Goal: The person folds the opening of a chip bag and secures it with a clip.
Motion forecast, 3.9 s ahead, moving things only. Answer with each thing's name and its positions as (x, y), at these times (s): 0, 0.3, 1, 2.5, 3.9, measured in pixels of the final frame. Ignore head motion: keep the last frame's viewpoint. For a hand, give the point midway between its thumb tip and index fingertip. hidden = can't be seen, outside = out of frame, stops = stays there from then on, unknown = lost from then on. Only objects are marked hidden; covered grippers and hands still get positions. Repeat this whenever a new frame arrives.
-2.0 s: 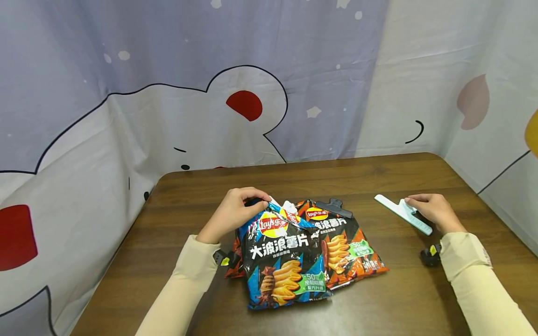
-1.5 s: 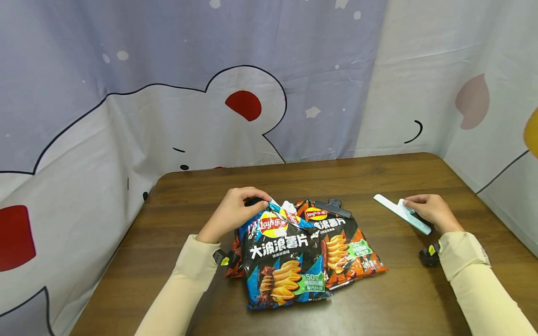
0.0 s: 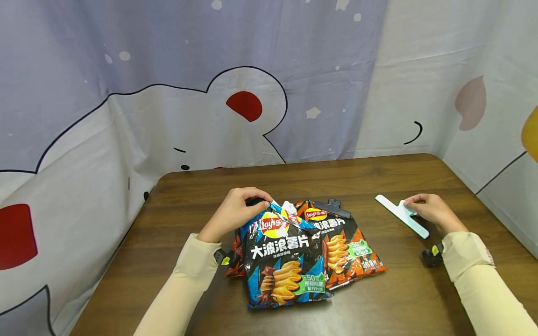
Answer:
pale mint bag clip: (403, 215) (403, 215) (401, 216) (385, 204) (355, 195)
right hand: (402, 202) (401, 203) (401, 203) (384, 189) (354, 181)

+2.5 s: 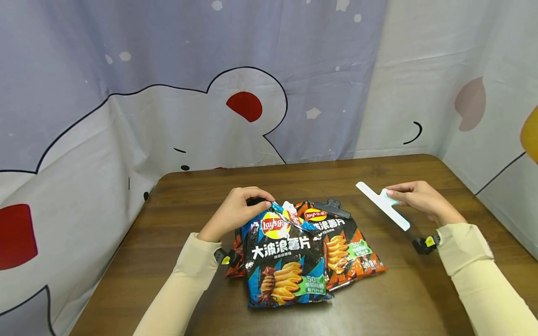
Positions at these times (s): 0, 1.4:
pale mint bag clip: (384, 204) (355, 196)
right hand: (383, 189) (354, 181)

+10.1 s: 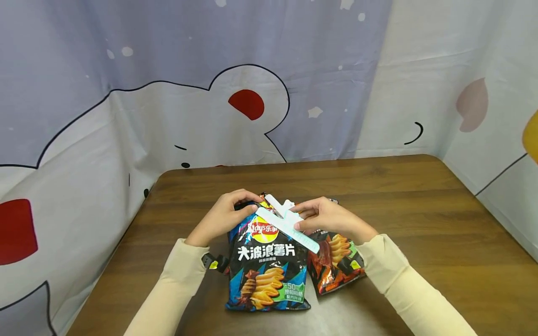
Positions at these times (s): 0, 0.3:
blue Lay's chip bag: (267, 260) (253, 259)
pale mint bag clip: (288, 227) (275, 226)
left hand: (260, 204) (248, 203)
right hand: (292, 218) (279, 217)

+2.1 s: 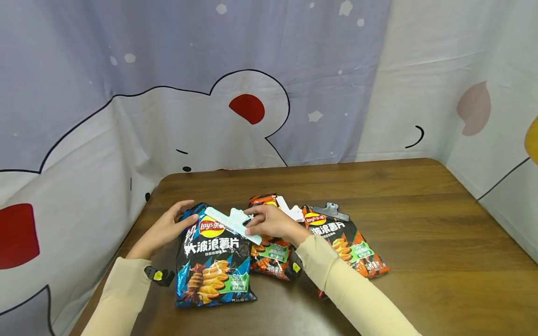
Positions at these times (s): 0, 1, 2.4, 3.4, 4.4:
blue Lay's chip bag: (214, 257) (200, 247) (193, 236) (191, 235) (192, 240)
pale mint bag clip: (235, 223) (221, 217) (218, 209) (221, 211) (222, 216)
left hand: (196, 206) (183, 204) (182, 201) (186, 206) (192, 210)
right hand: (243, 221) (238, 222) (234, 222) (232, 222) (238, 225)

